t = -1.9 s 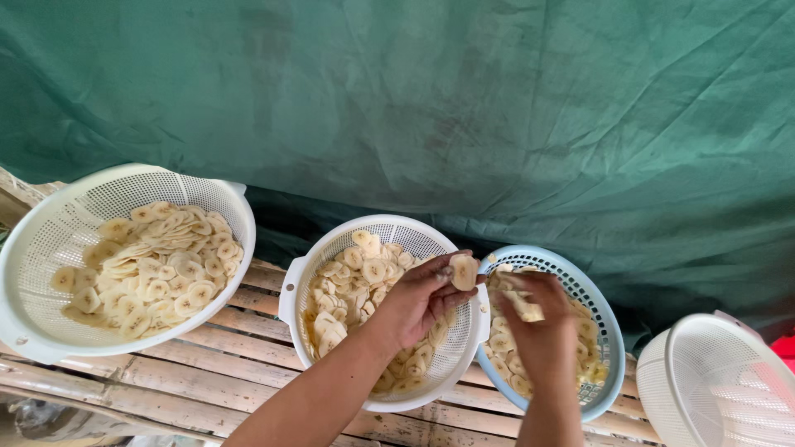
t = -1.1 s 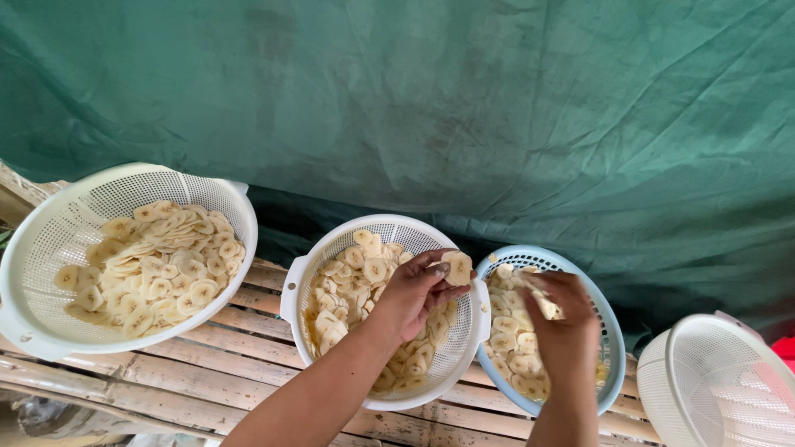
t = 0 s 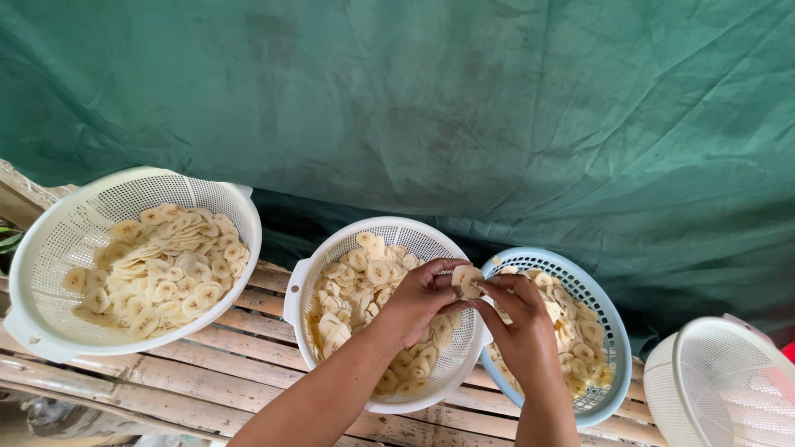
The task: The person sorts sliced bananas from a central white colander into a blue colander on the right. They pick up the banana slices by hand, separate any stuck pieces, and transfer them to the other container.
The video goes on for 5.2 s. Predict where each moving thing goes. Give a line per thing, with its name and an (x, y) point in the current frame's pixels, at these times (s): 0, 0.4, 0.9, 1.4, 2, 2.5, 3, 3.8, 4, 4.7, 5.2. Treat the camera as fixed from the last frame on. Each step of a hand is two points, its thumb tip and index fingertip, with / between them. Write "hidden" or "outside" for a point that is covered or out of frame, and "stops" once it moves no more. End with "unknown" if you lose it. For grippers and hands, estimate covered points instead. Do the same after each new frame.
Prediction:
clump of banana slices: hidden hidden hidden hidden hidden hidden hidden hidden hidden (413, 260) (455, 271)
left hand: (460, 293)/(470, 269) (445, 281)/(469, 258) (451, 281)/(472, 264) (451, 280)/(463, 262) (467, 299)/(483, 263) (456, 274)/(466, 267) (465, 277)/(469, 273) (393, 304)/(404, 291) (394, 301)/(407, 295) (409, 264)/(416, 256) (456, 282)/(461, 275)
right hand: (478, 306)/(479, 282) (568, 291)/(573, 285) (472, 292)/(482, 276) (526, 285)/(530, 278) (480, 282)/(489, 266) (565, 293)/(577, 283) (497, 284)/(499, 268) (566, 284)/(566, 282) (564, 284)/(564, 282) (529, 285)/(527, 279) (462, 272)/(465, 256)

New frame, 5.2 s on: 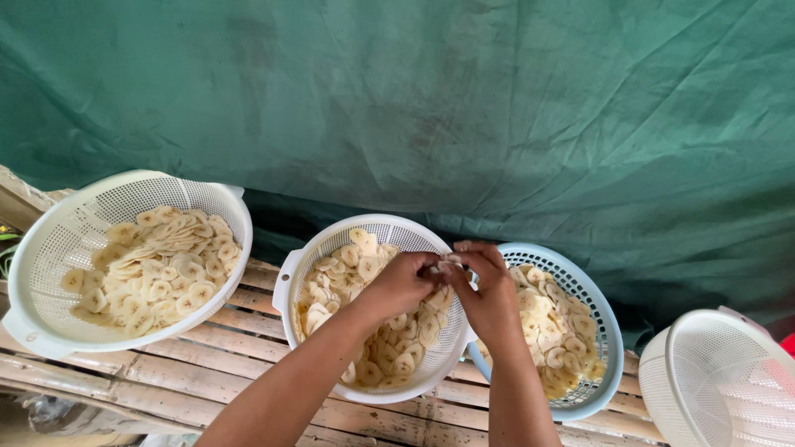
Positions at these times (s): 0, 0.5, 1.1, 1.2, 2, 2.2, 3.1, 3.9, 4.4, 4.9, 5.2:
clump of banana slices: (442, 268) (434, 272) (428, 270) (430, 267) (444, 282) (448, 290) (457, 301) (444, 281) stops
single banana slice: hidden (586, 287) (613, 299) (614, 306) hidden hidden hidden hidden hidden hidden hidden
left hand: (444, 279)/(450, 272) (435, 262)/(440, 258) (428, 256)/(435, 257) (425, 256)/(433, 254) (440, 276)/(446, 270) (446, 286)/(452, 278) (447, 301)/(463, 282) (437, 284)/(449, 254) (438, 288)/(449, 254) (439, 298)/(456, 258) (437, 297)/(454, 258)
right hand: (448, 269)/(451, 252) (595, 279)/(589, 278) (623, 292)/(628, 296) (625, 300)/(632, 298) (528, 286)/(535, 270) (469, 286)/(474, 265) (485, 287)/(491, 265) (455, 304)/(457, 284) (561, 302)/(576, 288) (454, 296)/(456, 281) (540, 292)/(542, 282)

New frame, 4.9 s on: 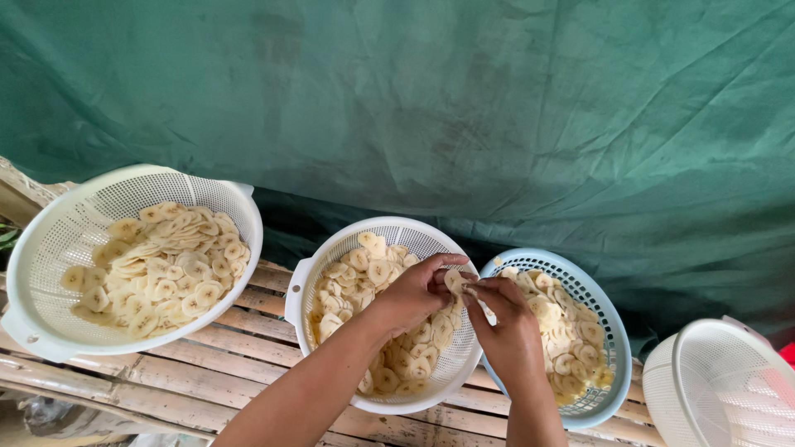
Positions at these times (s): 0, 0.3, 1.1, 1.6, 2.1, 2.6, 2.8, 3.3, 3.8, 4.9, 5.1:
clump of banana slices: (456, 284) (460, 287) (484, 275) (465, 272) (480, 290) (464, 283) (468, 289) (476, 296) (498, 296) hidden hidden
left hand: (451, 303)/(469, 262) (450, 302)/(468, 263) (461, 287)/(469, 263) (457, 272)/(468, 269) (466, 286)/(476, 284) (459, 281)/(460, 285) (463, 287)/(462, 289) (464, 292)/(472, 291) (491, 302)/(499, 300) (395, 286)/(403, 268) (395, 267)/(402, 259)
right hand: (468, 302)/(471, 286) (553, 299)/(555, 290) (500, 290)/(504, 274) (500, 296)/(500, 282) (523, 295)/(524, 282) (575, 303)/(583, 293) (498, 311)/(506, 289) (514, 303)/(514, 289) (509, 309)/(512, 292) (577, 310)/(573, 305) (576, 310)/(573, 306)

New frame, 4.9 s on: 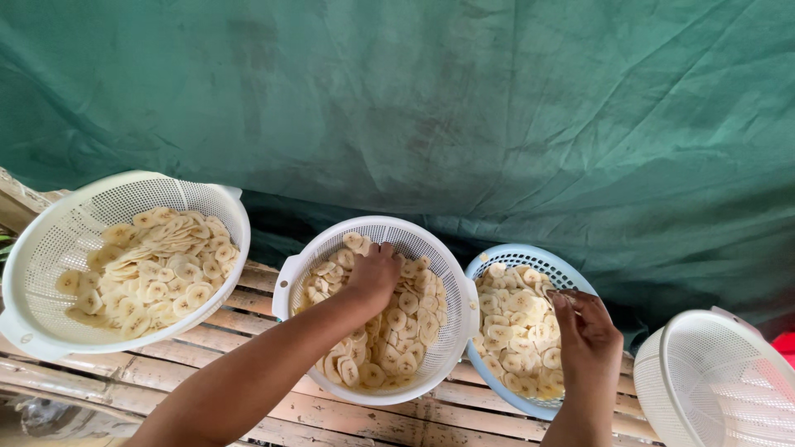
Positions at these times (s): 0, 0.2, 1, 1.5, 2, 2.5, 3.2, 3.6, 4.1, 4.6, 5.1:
large clump of banana slices: hidden hidden (422, 260) (437, 261) (434, 269) (430, 273) (440, 285) (438, 288) (439, 299) stops
left hand: (384, 283)/(393, 264) (384, 264)/(392, 255) (419, 259)/(428, 238) (426, 277)/(429, 252) (429, 276)/(436, 251) (429, 273)/(435, 251) (438, 278)/(449, 271) (434, 271)/(442, 271) (432, 275)/(446, 275) (436, 278)/(448, 276) (444, 285)/(452, 284)
right hand: (559, 300)/(556, 295) (558, 299)/(556, 296) (447, 270)/(448, 250) (420, 268)/(434, 243) (439, 265)/(443, 251) (545, 285)/(547, 271) (458, 274)/(461, 259) (525, 279)/(523, 266) (449, 287)/(456, 266) (459, 290)/(463, 283) (465, 285)/(467, 278)

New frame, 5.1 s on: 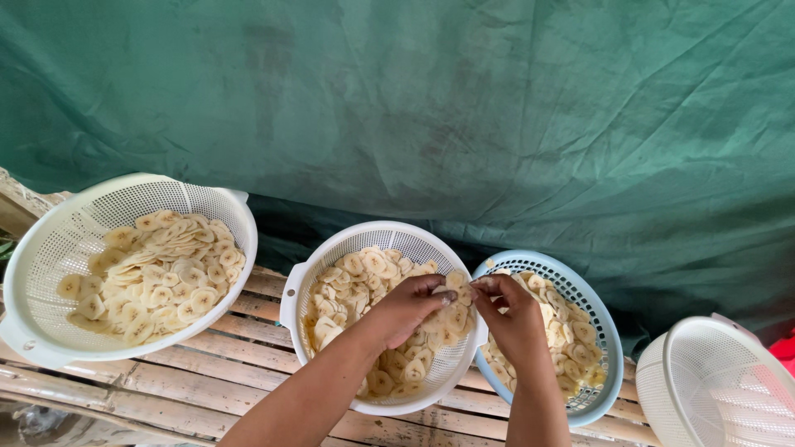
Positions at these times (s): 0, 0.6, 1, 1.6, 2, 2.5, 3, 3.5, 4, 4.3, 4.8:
large clump of banana slices: (450, 310) (450, 307) (451, 312) (458, 326) (458, 338) (456, 345) (457, 337) (450, 319) (447, 310) (444, 300) (442, 291)
left hand: (453, 293)/(459, 292) (450, 296)/(455, 286) (455, 297)/(460, 291) (464, 312)/(468, 308) (463, 325)/(471, 318) (462, 325)/(466, 319) (464, 321)/(469, 320) (456, 300)/(457, 300) (450, 289)/(454, 292) (439, 290)/(453, 274) (445, 289)/(448, 268)
right hand: (474, 293)/(475, 286) (468, 296)/(474, 279) (472, 297)/(476, 281) (512, 298)/(513, 282) (478, 311)/(470, 294) (495, 317)/(493, 299) (532, 303)/(535, 291) (561, 301)/(565, 297) (471, 291)/(471, 272) (545, 297)/(551, 290) (459, 297)/(463, 284)

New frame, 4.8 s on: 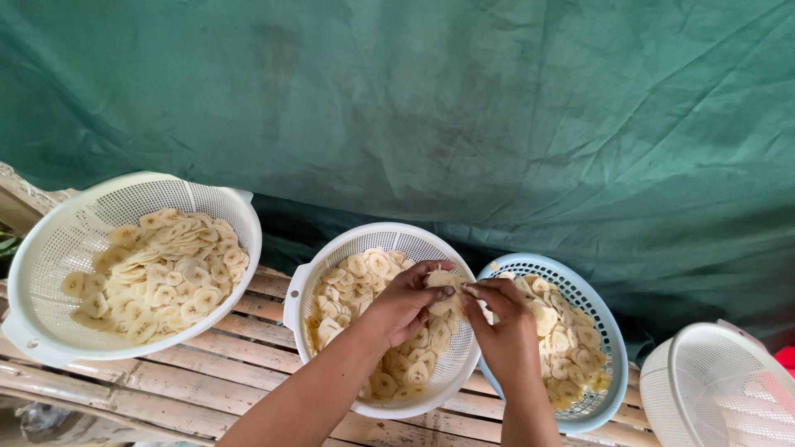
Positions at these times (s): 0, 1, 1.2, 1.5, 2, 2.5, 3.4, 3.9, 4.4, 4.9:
large clump of banana slices: (446, 292) (455, 300) (453, 305) (451, 298) (453, 303) (451, 280) (448, 277) (437, 277) (435, 273) (445, 277)
left hand: (449, 290)/(453, 269) (452, 295)/(463, 274) (456, 291)/(459, 283) (451, 285)/(451, 280) (453, 289)/(454, 284) (450, 285)/(446, 250) (434, 280)/(440, 249) stops
right hand: (463, 298)/(467, 286) (494, 285)/(496, 274) (478, 288)/(479, 276) (549, 294)/(557, 288) (474, 291)/(474, 270) (484, 296)/(486, 275) (497, 291)/(500, 274) (458, 282)/(460, 270) (455, 287)/(459, 264) (547, 297)/(550, 278)

